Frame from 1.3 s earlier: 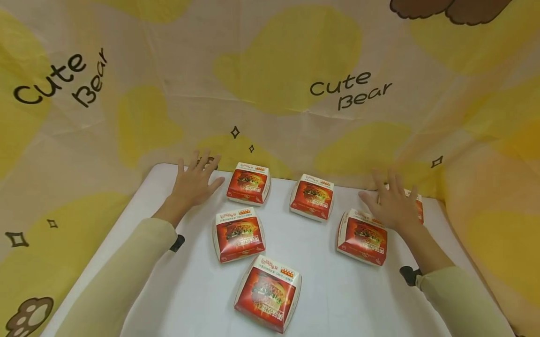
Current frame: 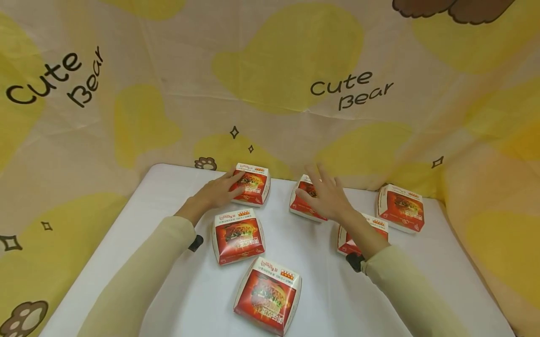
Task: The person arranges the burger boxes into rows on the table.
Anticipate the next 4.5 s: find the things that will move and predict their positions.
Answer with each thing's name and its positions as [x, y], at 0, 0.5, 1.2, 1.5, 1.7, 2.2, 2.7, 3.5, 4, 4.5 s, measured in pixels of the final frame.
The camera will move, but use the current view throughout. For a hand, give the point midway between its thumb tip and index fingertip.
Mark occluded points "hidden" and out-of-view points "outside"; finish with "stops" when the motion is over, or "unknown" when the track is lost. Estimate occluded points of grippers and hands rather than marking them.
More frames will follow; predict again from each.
red and white burger box: [250, 184] [250, 188] [250, 192] [249, 194] [249, 197] [249, 201] [251, 204] [253, 205] stops
red and white burger box: [238, 236] [238, 236] [238, 236] [236, 239] [233, 240] [229, 246] [227, 249] [225, 253] stops
left hand: [241, 180] [241, 184] [240, 190] [240, 192] [241, 195] [240, 200] stops
right hand: [298, 177] [283, 181] [267, 192] [261, 197] [259, 200] [258, 205] [260, 207] [262, 206] stops

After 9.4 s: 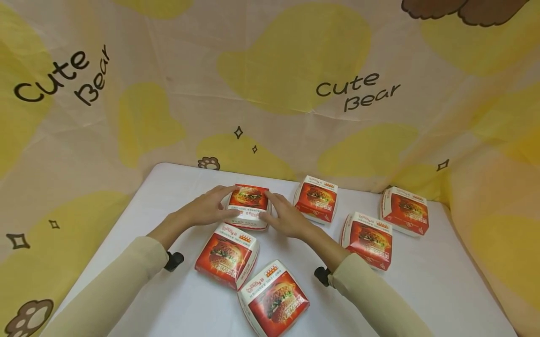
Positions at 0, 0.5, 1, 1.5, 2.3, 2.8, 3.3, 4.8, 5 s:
red and white burger box: [227, 256] [227, 256] [228, 257] [230, 257] [234, 259] [237, 266] stops
red and white burger box: [274, 299] [274, 299] [274, 299] [275, 301] [281, 307] [287, 308] stops
left hand: [234, 200] [223, 218] [220, 243] [223, 245] [227, 248] [230, 250] [230, 247] [230, 252] [230, 252]
right hand: [259, 202] [254, 224] [248, 240] [248, 235] [243, 254] [243, 257] [248, 256] [250, 254] [249, 252]

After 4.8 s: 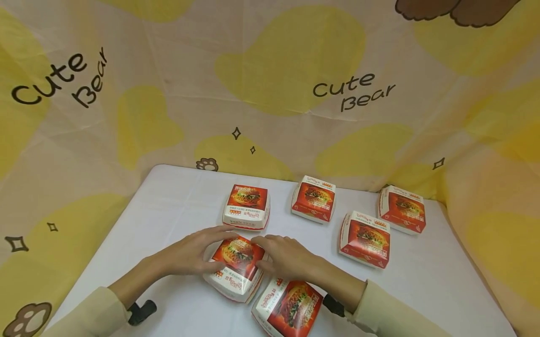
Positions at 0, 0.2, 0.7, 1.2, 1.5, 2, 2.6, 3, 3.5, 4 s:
red and white burger box: [236, 267] [236, 265] [235, 258] stops
red and white burger box: [288, 307] [288, 307] [288, 307] [288, 307] [288, 307] [288, 307] [292, 297] [293, 285] [296, 270] [298, 270]
left hand: [229, 252] [230, 252] [228, 247] [227, 247] [231, 244] [266, 290] [275, 298] [279, 286] [279, 275] [283, 264]
right hand: [249, 254] [248, 252] [246, 248] [246, 247] [259, 245] [289, 271] [297, 274] [301, 268] [305, 253] [305, 255]

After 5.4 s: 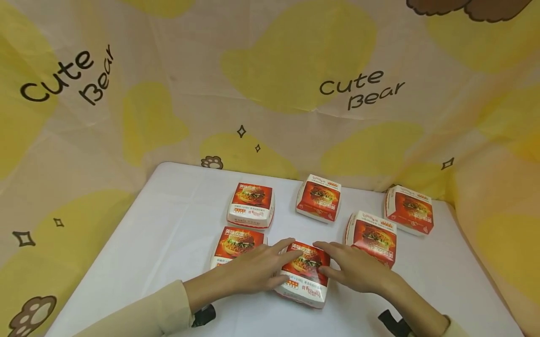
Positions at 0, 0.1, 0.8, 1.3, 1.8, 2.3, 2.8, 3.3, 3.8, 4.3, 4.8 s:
red and white burger box: [319, 198] [319, 198] [319, 198] [319, 198] [319, 198] [319, 198] [319, 198] [316, 201] [315, 208] [316, 215] [315, 215]
left hand: [293, 267] [294, 268] [290, 267] [290, 265] [298, 235] [305, 198] [307, 198] [304, 206] [303, 216] stops
right hand: [312, 260] [312, 260] [310, 259] [310, 257] [321, 227] [335, 193] [331, 195] [326, 199] [322, 204] [321, 206] [319, 208]

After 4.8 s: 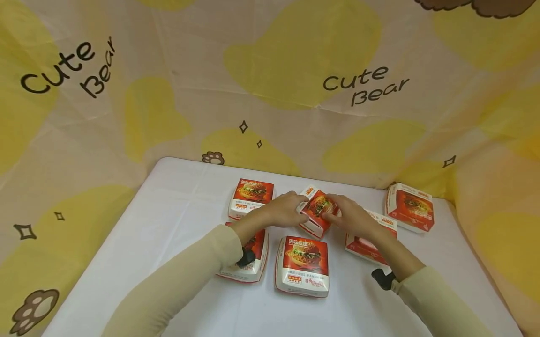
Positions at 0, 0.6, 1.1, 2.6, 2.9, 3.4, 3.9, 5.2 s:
red and white burger box: [316, 212] [317, 209] [315, 209] [308, 208] stops
red and white burger box: [371, 238] [371, 238] [371, 238] [371, 238] [371, 238] [371, 238] [372, 238] [369, 263]
left hand: [306, 210] [307, 213] [307, 212] [295, 216] [295, 210] [320, 212] [344, 237] [358, 272]
right hand: [321, 205] [322, 208] [323, 206] [316, 204] [320, 202] [363, 204] [382, 223] [369, 243]

